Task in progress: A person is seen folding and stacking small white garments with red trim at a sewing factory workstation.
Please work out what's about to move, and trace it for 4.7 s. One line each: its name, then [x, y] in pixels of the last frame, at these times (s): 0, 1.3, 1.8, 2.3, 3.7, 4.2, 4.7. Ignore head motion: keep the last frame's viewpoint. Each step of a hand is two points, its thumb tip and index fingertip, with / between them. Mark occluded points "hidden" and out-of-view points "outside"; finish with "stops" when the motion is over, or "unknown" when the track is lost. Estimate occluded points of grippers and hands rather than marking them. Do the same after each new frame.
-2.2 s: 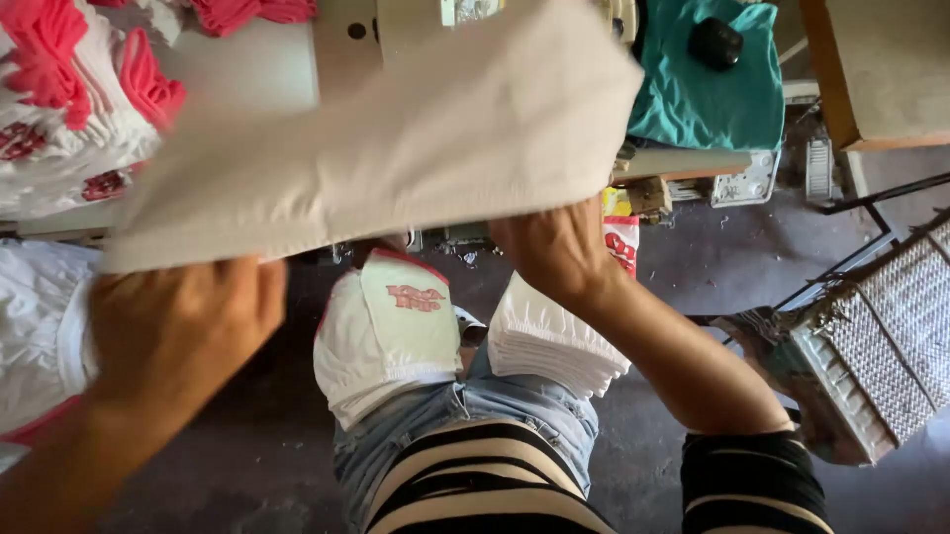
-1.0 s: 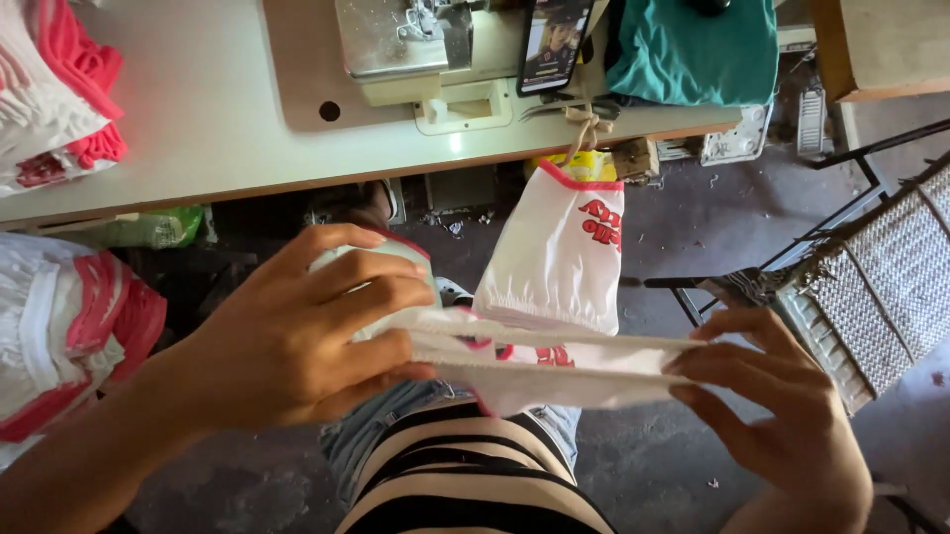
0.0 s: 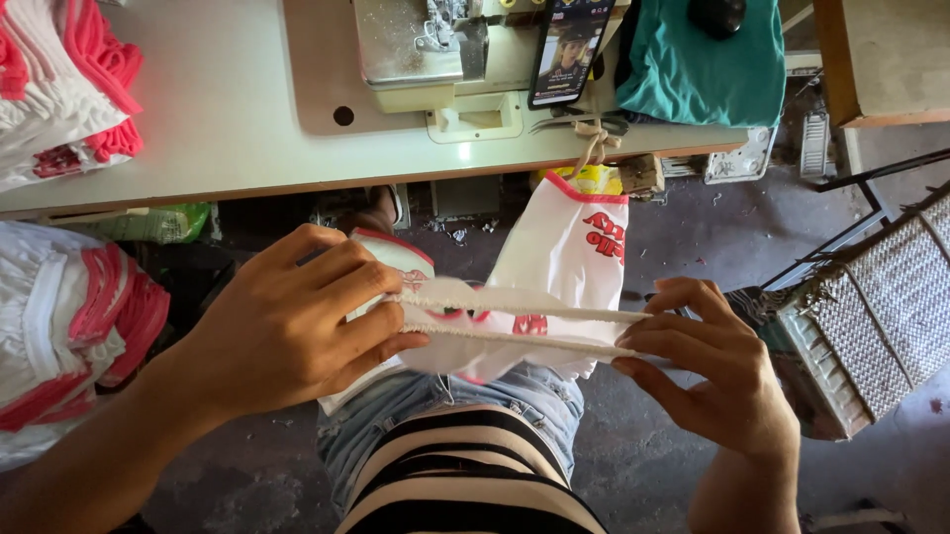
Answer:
white shorts with red trim: [505, 329] [503, 308] [518, 306] [605, 317] [565, 266] [568, 266] [544, 286]
left hand: [421, 336]/[386, 321] [438, 335]/[400, 315] [448, 349]/[409, 321] [557, 243]/[574, 229] [529, 336]/[517, 322] [569, 364]/[585, 363] [554, 365]/[609, 366]
right hand: [615, 364]/[624, 348] [613, 350]/[627, 346] [638, 377]/[651, 368] [762, 273]/[763, 281] [588, 362]/[591, 345] [592, 310]/[575, 296] [524, 248]/[531, 216]

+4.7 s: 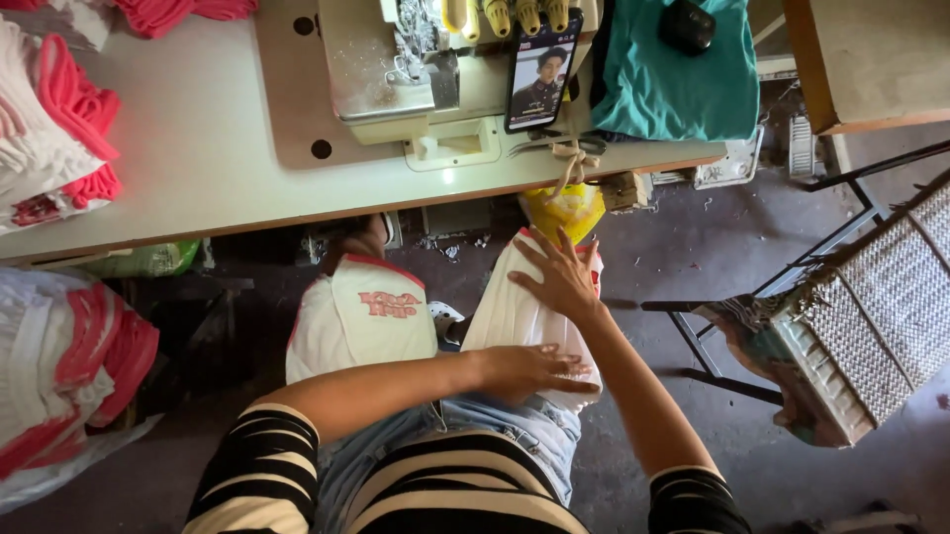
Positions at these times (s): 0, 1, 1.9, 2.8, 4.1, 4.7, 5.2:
white shorts with red trim: [527, 311] [534, 311] [543, 298] stops
left hand: [542, 389]/[596, 390] [552, 397]/[593, 388] [593, 405]/[596, 399] [578, 401]/[586, 401] [589, 390]/[606, 361] [595, 378]/[609, 352] [583, 380]/[620, 357]
right hand: [506, 273]/[513, 240] [517, 272]/[529, 235] [591, 352]/[594, 327] [585, 349]/[589, 325] [599, 405]/[596, 382] [599, 388]/[587, 394] [611, 377]/[601, 395]

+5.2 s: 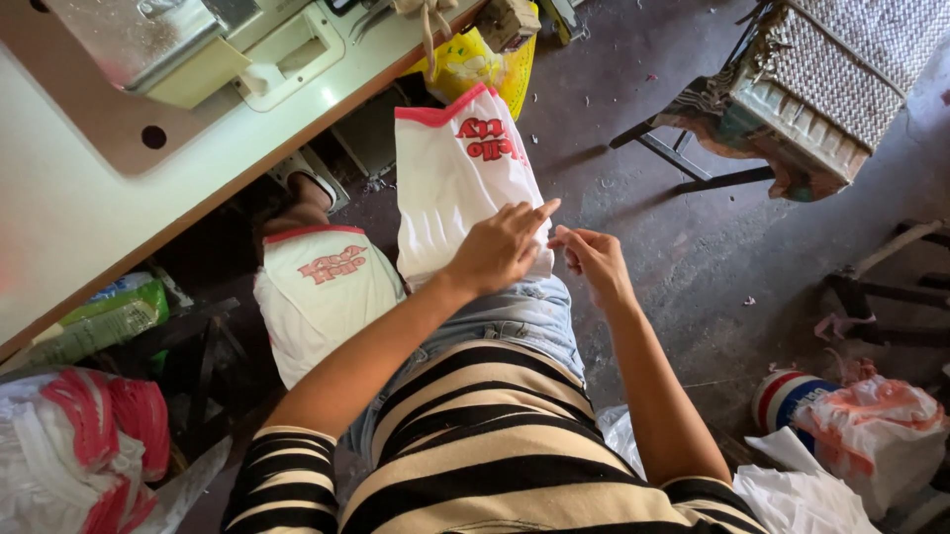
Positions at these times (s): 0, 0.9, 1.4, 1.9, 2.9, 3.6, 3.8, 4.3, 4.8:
stack of white shorts with red trim: [466, 188] [466, 188] [466, 188] [466, 188] [466, 188] [464, 188] [458, 208] [467, 224] [470, 226]
left hand: [535, 247]/[557, 207] [540, 259]/[542, 239] [543, 254]/[550, 230] [541, 257]/[555, 223] [553, 253]/[571, 196] [533, 284]/[554, 248] [520, 291]/[549, 273] [537, 301]/[557, 308] [534, 299]/[550, 301]
right hand: [558, 231]/[556, 253] [567, 235]/[554, 258] [573, 241]/[562, 260] [571, 237]/[559, 255] [558, 245]/[544, 258] [483, 195]/[480, 169] [423, 196]/[417, 146] stops

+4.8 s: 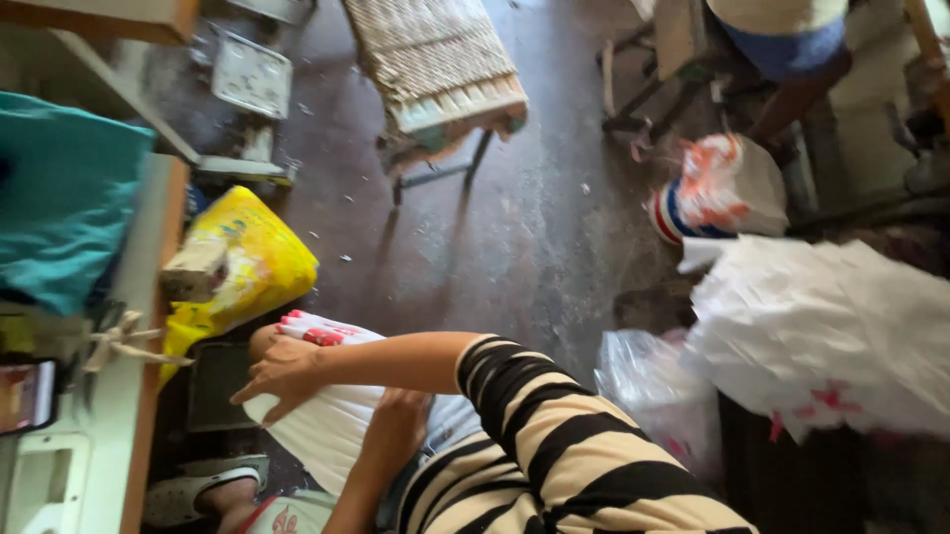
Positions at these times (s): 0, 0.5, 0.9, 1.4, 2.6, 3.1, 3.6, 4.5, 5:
stack of white shorts with red trim: [330, 403] [336, 413] [338, 390] [321, 392] [303, 412] [325, 404] outside outside outside
left hand: [419, 403]/[431, 389] [430, 421]/[439, 396] [369, 424]/[396, 404] [342, 425]/[374, 418] [315, 459]/[337, 445] [284, 484]/[293, 464] outside outside outside
right hand: [263, 430]/[225, 402] [264, 401]/[211, 377] [281, 363]/[242, 354] [274, 359]/[275, 347] [265, 358]/[285, 352] [342, 340]/[355, 342] outside/[230, 491] outside outside

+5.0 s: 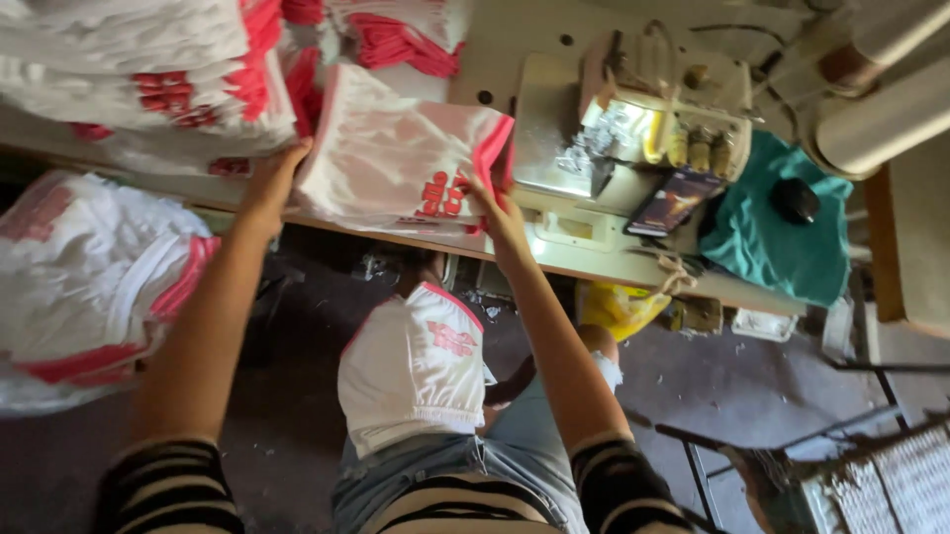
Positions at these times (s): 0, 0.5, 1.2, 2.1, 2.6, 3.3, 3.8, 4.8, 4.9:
stack of white shorts with red trim: [404, 156] [403, 135] [389, 114] stops
left hand: [312, 138]/[302, 150] [327, 171]/[330, 188] [368, 262]/[365, 257] [441, 372]/[438, 345] [440, 386]/[443, 371] [439, 396]/[449, 383] [421, 439]/[418, 384] [402, 432]/[432, 401] [416, 432]/[432, 404]
right hand: [469, 177]/[467, 187] [465, 183]/[466, 187] [484, 277]/[491, 259] [495, 378]/[497, 371] [497, 379]/[497, 372] [452, 399]/[458, 385] [457, 395]/[457, 376] [475, 400]/[474, 386] [493, 386]/[495, 378]

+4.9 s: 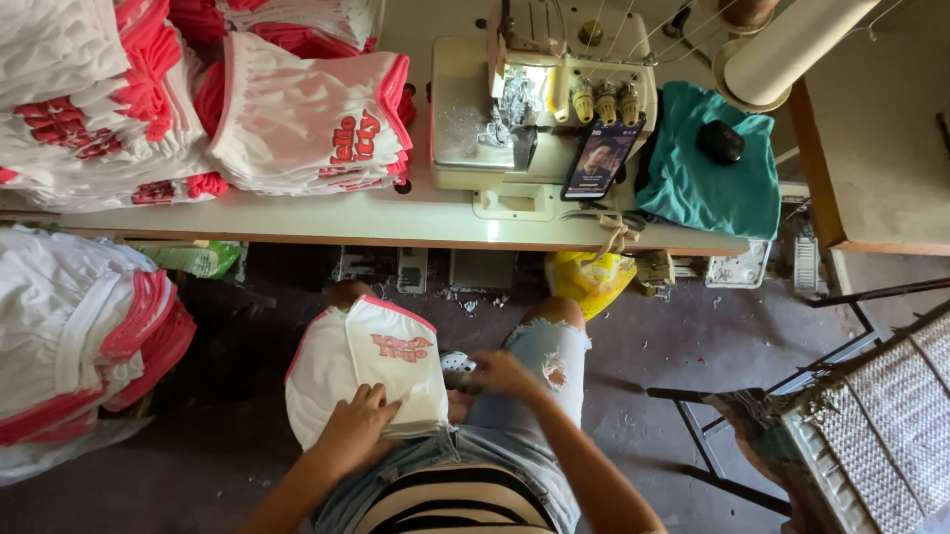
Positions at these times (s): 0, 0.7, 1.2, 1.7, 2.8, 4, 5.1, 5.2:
left hand: [389, 432]/[403, 403] [381, 327]/[361, 305] stops
right hand: [466, 376]/[467, 368] [534, 332]/[552, 310] stops

